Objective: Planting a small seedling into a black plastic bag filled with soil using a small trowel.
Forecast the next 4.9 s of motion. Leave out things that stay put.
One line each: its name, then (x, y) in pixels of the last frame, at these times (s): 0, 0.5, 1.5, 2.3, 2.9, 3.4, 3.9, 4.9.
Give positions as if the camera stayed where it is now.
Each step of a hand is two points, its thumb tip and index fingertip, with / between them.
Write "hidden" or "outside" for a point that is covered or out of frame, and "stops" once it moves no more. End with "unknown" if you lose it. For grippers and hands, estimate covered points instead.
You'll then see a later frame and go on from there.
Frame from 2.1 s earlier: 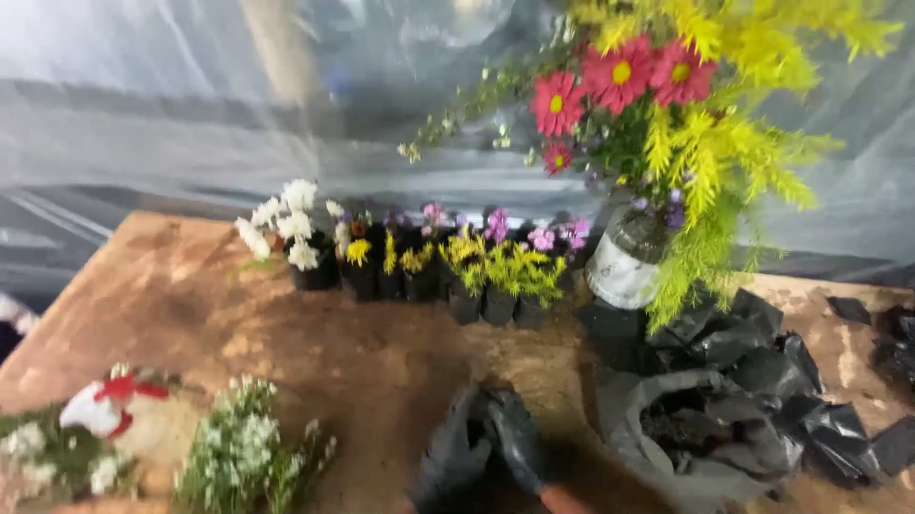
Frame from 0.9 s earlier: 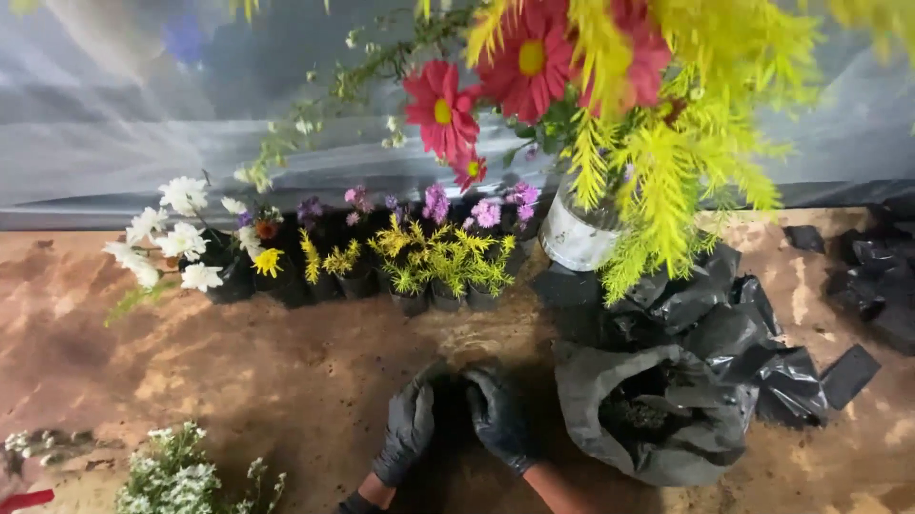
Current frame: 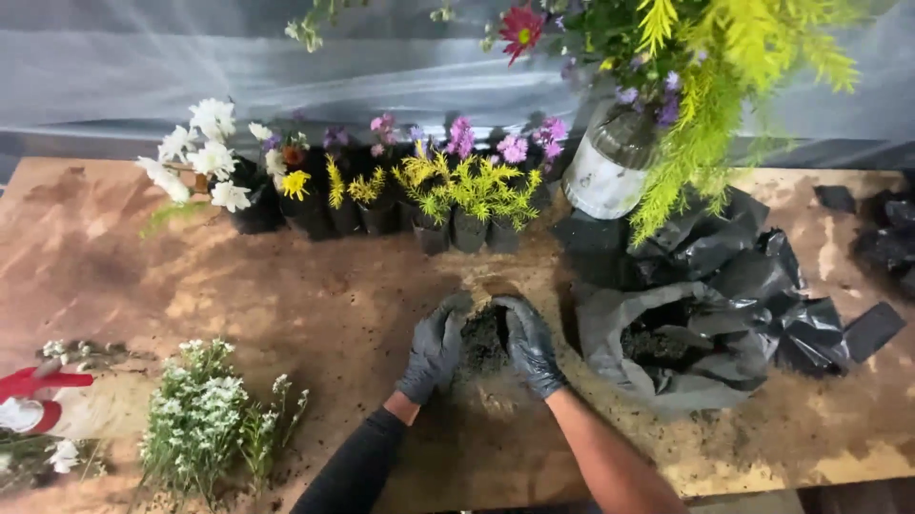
small dark garden trowel: hidden hidden hidden (756, 362) (776, 353) (682, 337) (714, 331) (709, 330)
pile of dark soil: (483, 340) (482, 344) (495, 336) (524, 383) stops
left hand: (454, 306)/(462, 292) (464, 304)/(453, 285) (483, 334)/(488, 304) (482, 323)/(490, 303) (555, 346)/(555, 305) (588, 319)/(602, 301) (492, 300)/(507, 270) (569, 327)/(559, 297)
right hand: (509, 309)/(492, 299) (495, 310)/(486, 290) (499, 348)/(495, 335) (763, 340)/(825, 334) (771, 325)/(803, 329) (697, 316)/(708, 329) (760, 308)/(768, 324) (728, 339)/(753, 335)

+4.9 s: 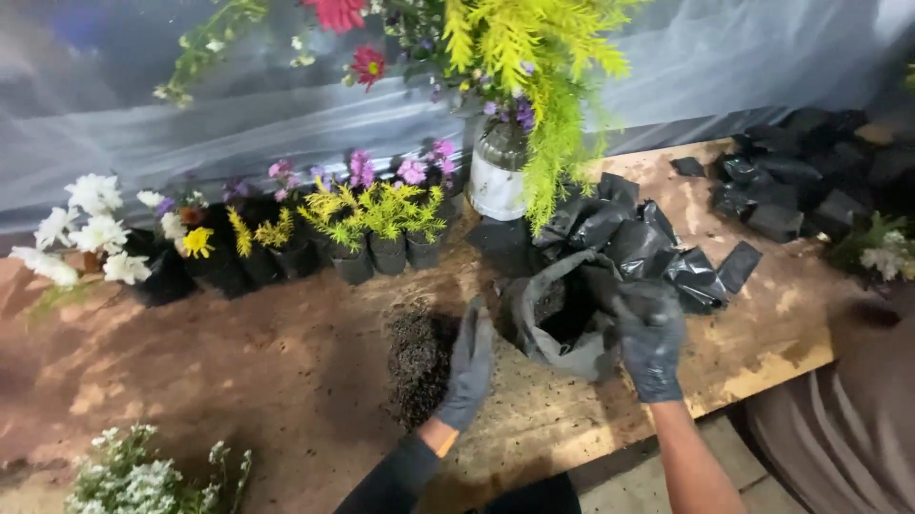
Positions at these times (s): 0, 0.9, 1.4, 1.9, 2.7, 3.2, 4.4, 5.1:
small dark garden trowel: (603, 293) (585, 310) (605, 308) (448, 350) (441, 309) (436, 321) (493, 349) (489, 386)
pile of dark soil: (419, 363) (419, 363) (419, 363) (404, 375) (391, 371) (403, 372) (413, 373) (396, 369)
left hand: (493, 320)/(480, 296) (525, 296)/(505, 278) (413, 294)/(434, 289) (370, 332)/(385, 311) (349, 338)/(357, 314) (343, 330)/(342, 316) (360, 353)/(381, 331) (349, 341)/(376, 319)
right hand: (619, 297)/(635, 288) (596, 297)/(608, 302) (651, 298)/(658, 293) (466, 348)/(473, 337) (458, 321)/(453, 318) (445, 351)/(452, 332) (516, 395)/(512, 382) (522, 385)/(526, 377)

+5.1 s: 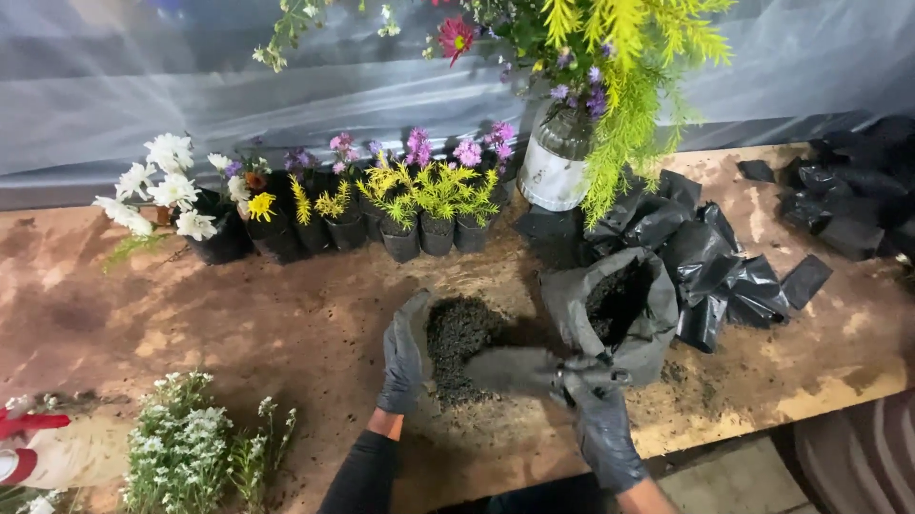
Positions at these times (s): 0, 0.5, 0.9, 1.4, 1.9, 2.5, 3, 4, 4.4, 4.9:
small dark garden trowel: (535, 373) (491, 364) (518, 359) (509, 361) (502, 341) (477, 323) (503, 347) (484, 371) (511, 377) (493, 378)
pile of dark soil: (462, 343) (466, 331) (456, 342) (486, 339) (476, 340) (466, 344) (469, 349) (459, 337) stops
left hand: (400, 313)/(425, 295) (384, 312)/(406, 339) (415, 317)/(424, 300) (466, 325)/(456, 293) (442, 321)/(441, 297) (444, 320)/(440, 289) (456, 304)/(474, 301) (422, 304)/(471, 320) (392, 350)/(415, 309) (385, 350)/(404, 302)
right hand: (569, 375)/(574, 368) (533, 351)/(534, 359) (592, 387)/(538, 375) (499, 416)/(501, 399) (505, 368)/(496, 369) (499, 351)/(489, 357) (509, 385)/(506, 381) (515, 353)/(502, 348) (557, 368)/(558, 358) (527, 366)/(527, 372)

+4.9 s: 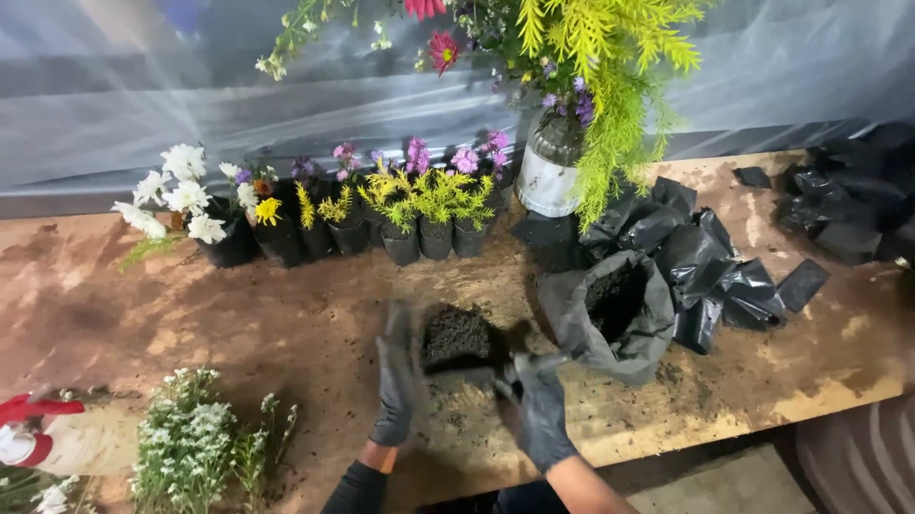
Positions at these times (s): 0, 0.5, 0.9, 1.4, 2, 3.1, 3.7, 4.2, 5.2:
small dark garden trowel: (486, 374) (477, 415) (487, 359) (485, 373) (474, 340) (498, 338) (536, 387) (485, 364) (499, 339)
left hand: (380, 344)/(401, 301) (347, 363)/(365, 329) (378, 343)/(396, 318) (442, 326)/(440, 305) (432, 302)/(436, 287) (438, 321)/(441, 304) (441, 294)/(464, 290) (408, 329)/(459, 310) (400, 329)/(423, 296)
right hand: (519, 362)/(519, 368) (508, 396)/(513, 405) (534, 356)/(526, 360) (489, 415)/(480, 406) (497, 406)/(476, 388) (506, 378)/(494, 365) (576, 387)/(590, 375) (523, 344)/(524, 347) (521, 386)/(494, 382)

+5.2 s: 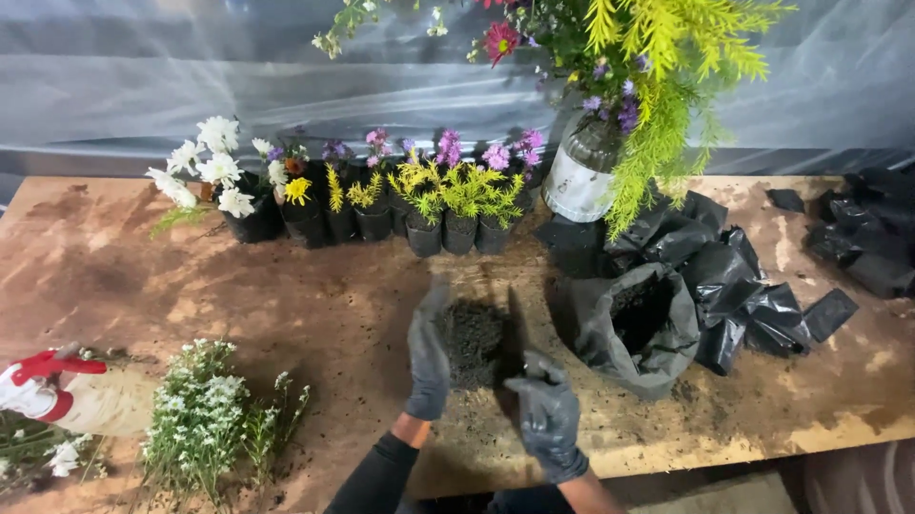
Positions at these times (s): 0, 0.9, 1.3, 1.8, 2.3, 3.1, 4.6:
small dark garden trowel: (519, 340) (524, 337) (540, 340) (565, 355) (545, 337) (527, 317) (540, 362)
left hand: (423, 320)/(447, 289) (407, 362)/(418, 365) outside/(274, 494) (403, 360)/(358, 342) (431, 312)/(412, 287) (448, 289)/(459, 293) (475, 303)/(491, 303)
right hand: (538, 389)/(511, 382) (536, 382)/(519, 377) (537, 368)/(533, 358) (561, 401)/(561, 383) (537, 386)/(538, 367) (522, 366)/(518, 353) (538, 430)/(539, 396)

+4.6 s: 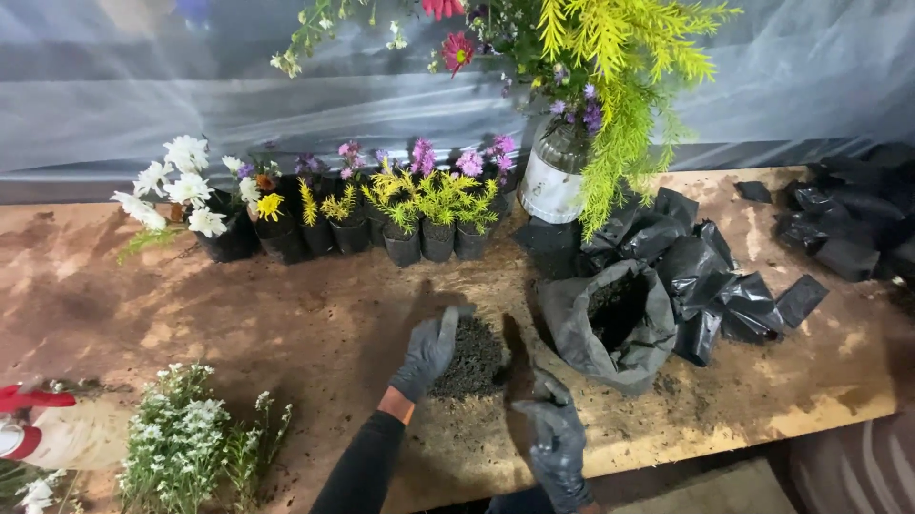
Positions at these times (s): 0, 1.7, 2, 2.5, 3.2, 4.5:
small dark garden trowel: (520, 364) (499, 350) (525, 346) (488, 315) (507, 346) (505, 373)
left hand: (454, 309)/(471, 308) (412, 319)/(440, 303) (426, 320)/(445, 306) (427, 321)/(423, 302) (466, 308)/(466, 329) (423, 325)/(436, 311)
right hand: (521, 432)/(521, 398) (561, 369)/(583, 359) (532, 407)/(526, 382) (519, 353)/(496, 361) (522, 399)/(510, 376) (659, 236)/(663, 217)

